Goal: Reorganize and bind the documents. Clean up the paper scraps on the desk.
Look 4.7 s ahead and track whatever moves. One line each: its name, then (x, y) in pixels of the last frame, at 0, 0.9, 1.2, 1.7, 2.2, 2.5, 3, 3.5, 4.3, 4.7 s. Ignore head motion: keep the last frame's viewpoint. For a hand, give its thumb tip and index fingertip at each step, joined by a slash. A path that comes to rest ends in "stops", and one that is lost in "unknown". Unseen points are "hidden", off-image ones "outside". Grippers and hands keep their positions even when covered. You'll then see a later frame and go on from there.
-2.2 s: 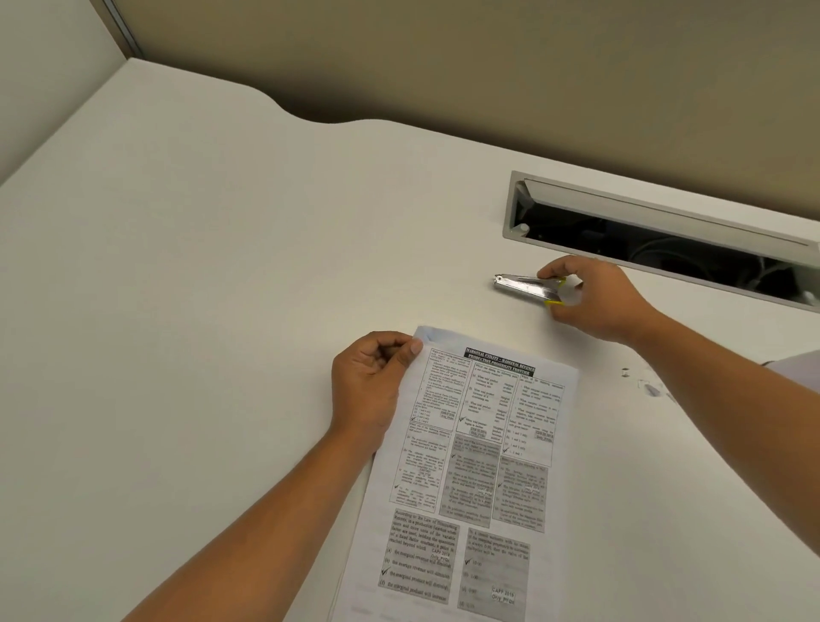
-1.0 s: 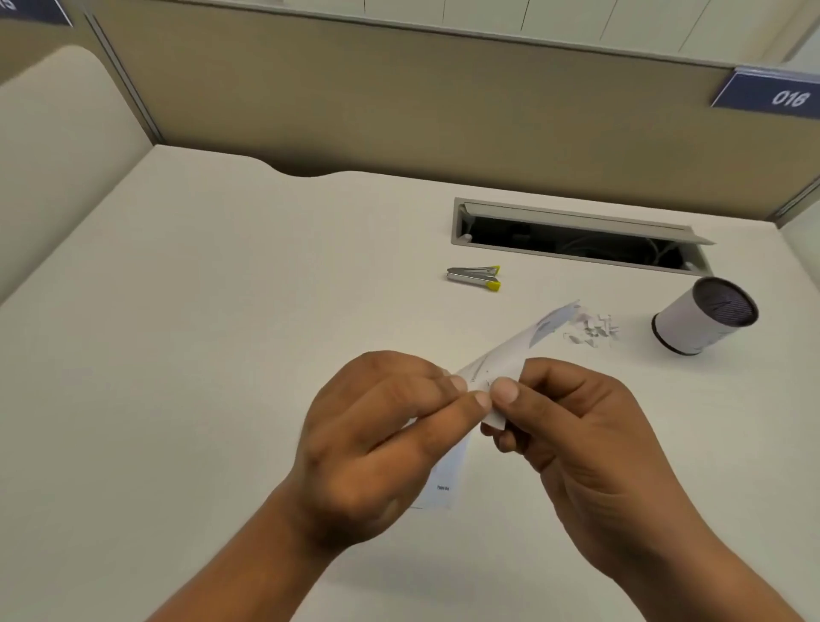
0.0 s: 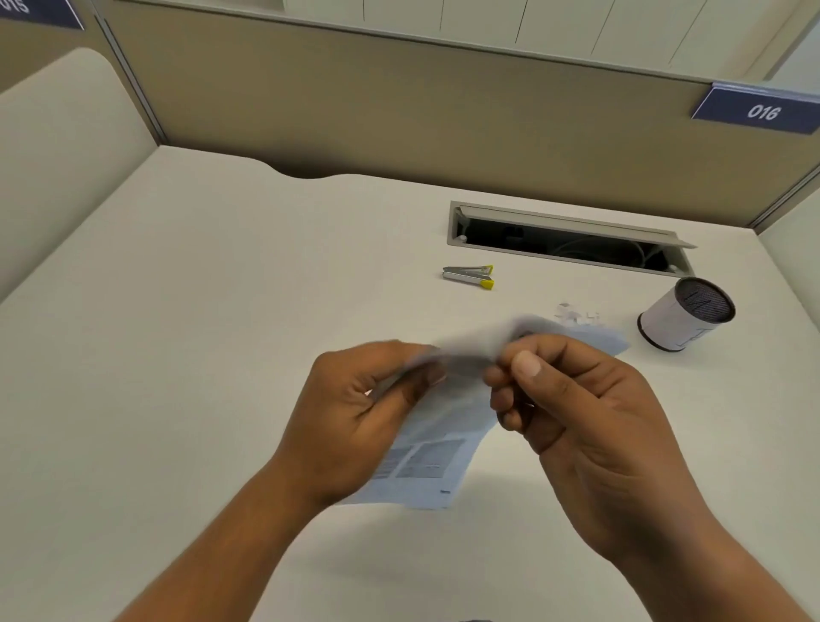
stapled printed documents: (455, 408) (410, 426) (397, 403) (371, 282) (372, 257) stops
bunch of white paper scraps: (579, 314) (579, 314) (579, 314) (579, 314) (579, 314) (579, 314) (579, 314) (579, 314) (575, 325) (567, 330)
left hand: (429, 364)/(454, 367) (363, 328)/(387, 341) (345, 378)/(347, 374) (332, 271)/(306, 244) (345, 271)/(317, 241) (354, 278)/(329, 254) (352, 272)/(322, 249) (462, 360)/(442, 323) (476, 361)/(453, 326) (477, 361)/(453, 325)
right hand: (530, 370)/(492, 374) (466, 474)/(453, 441) (452, 439)/(446, 426) (413, 293)/(415, 269) (397, 299)/(406, 271) (395, 302)/(407, 272) (411, 311)/(423, 282) (491, 400)/(491, 371) (562, 342)/(572, 317) (578, 333)/(569, 331)

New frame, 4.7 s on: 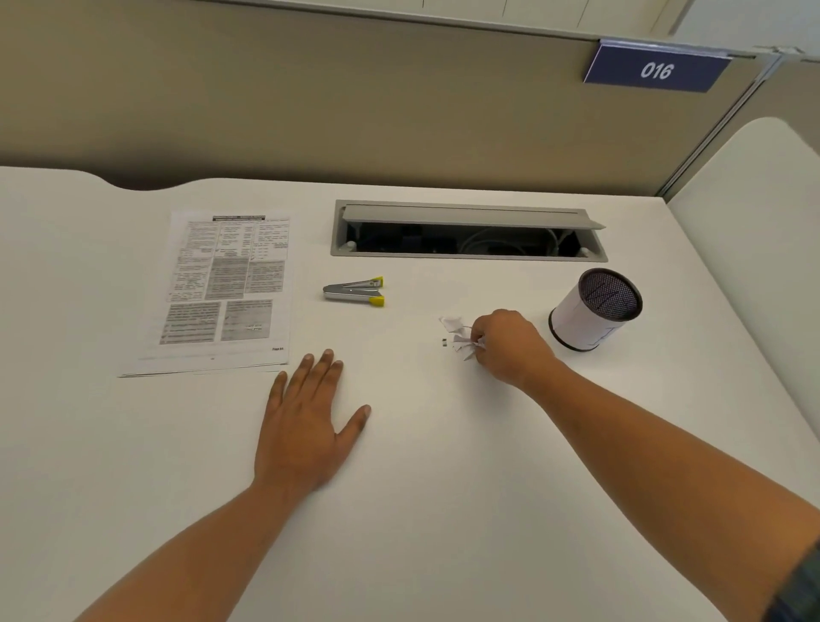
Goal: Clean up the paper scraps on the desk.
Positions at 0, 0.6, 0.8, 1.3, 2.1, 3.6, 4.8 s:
bunch of white paper scraps: (474, 341) (476, 337) (481, 335) (526, 300) (611, 294) hidden hidden
bunch of white paper scraps: hidden hidden hidden (459, 330) (459, 330) (442, 334) (570, 274)
right hand: (483, 346)/(475, 344) (477, 342)/(477, 344) (481, 340)/(481, 339) (526, 304)/(530, 302) (608, 287)/(614, 294) (445, 334)/(441, 331) (570, 272)/(566, 272)

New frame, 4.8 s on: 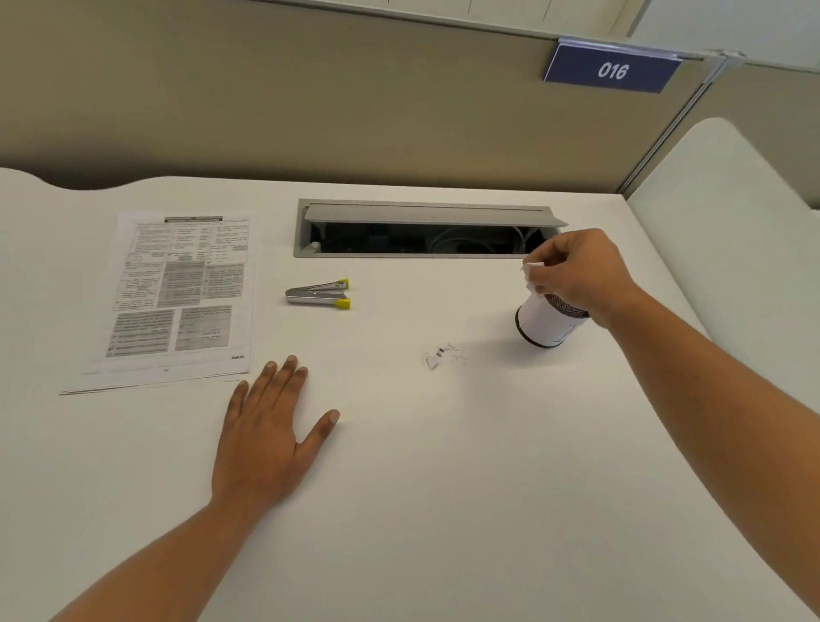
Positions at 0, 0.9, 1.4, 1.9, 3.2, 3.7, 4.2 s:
bunch of white paper scraps: (532, 273) (570, 290) hidden hidden hidden hidden hidden
bunch of white paper scraps: (437, 358) (437, 358) (437, 358) (437, 358) (430, 365) (554, 282) (572, 292)
right hand: (533, 271)/(529, 271) (569, 279)/(571, 282) (567, 294)/(568, 278) (482, 350)/(481, 342) (438, 364)/(433, 361) (553, 282)/(555, 276) (573, 292)/(569, 287)

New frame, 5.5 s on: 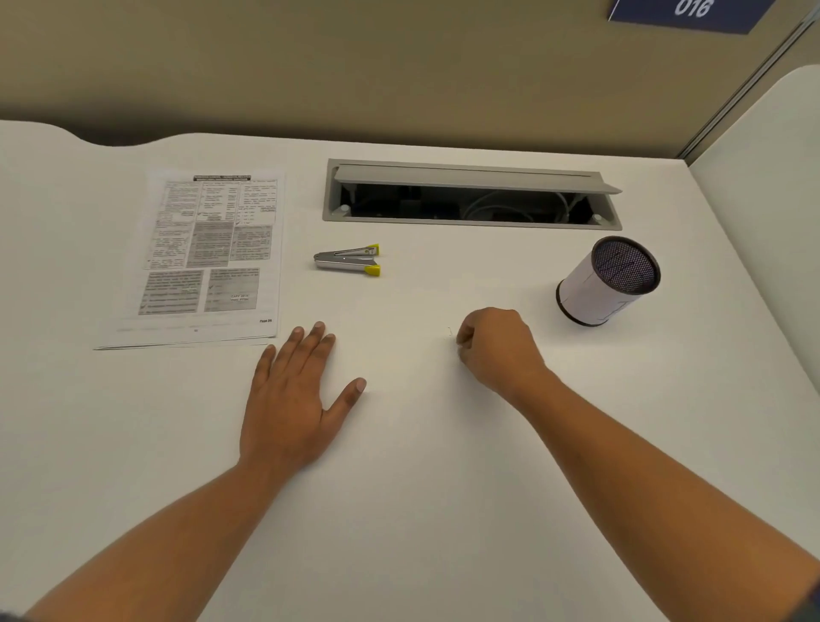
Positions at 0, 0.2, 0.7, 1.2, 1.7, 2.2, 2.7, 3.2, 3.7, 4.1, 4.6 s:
pinch of tiny paper bits: (457, 339) (455, 336) (453, 338) (449, 333) (442, 345) (440, 350) (481, 313) (630, 253) hidden hidden hidden
right hand: (470, 344)/(460, 342) (477, 327)/(463, 324) (494, 343)/(480, 350) (466, 321)/(446, 319) (459, 340)/(449, 345) (464, 342)/(451, 342) (483, 309)/(486, 306) (636, 257)/(631, 250) (630, 242)/(619, 236) (472, 346)/(461, 339) (464, 348)/(450, 351)

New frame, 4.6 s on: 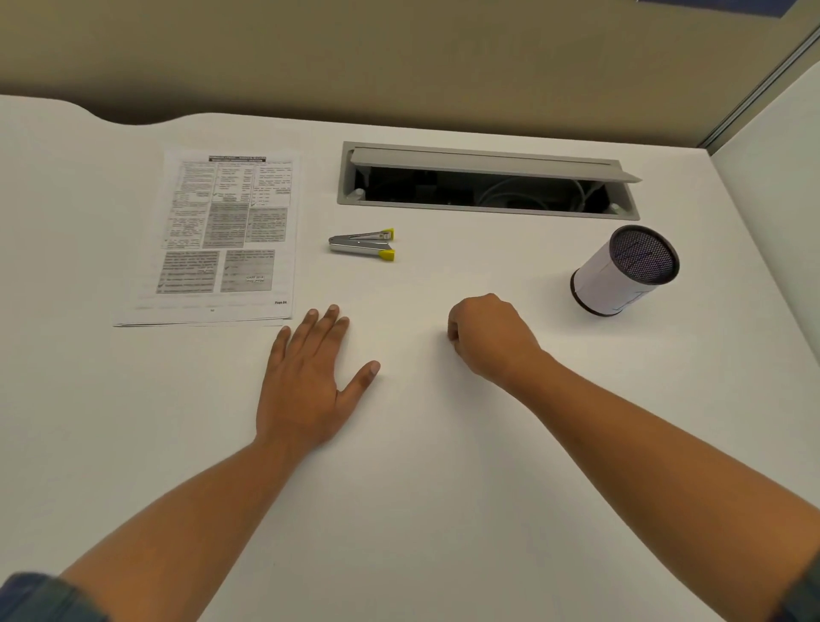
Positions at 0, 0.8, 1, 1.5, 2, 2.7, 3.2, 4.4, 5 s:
right hand: (477, 335)/(463, 337) (530, 283)/(535, 276) (627, 240)/(629, 236) (675, 251)/(648, 242) (518, 300)/(509, 296) (461, 341)/(462, 337) (468, 349)/(472, 350) (673, 243)/(672, 252) (662, 211)/(650, 210)

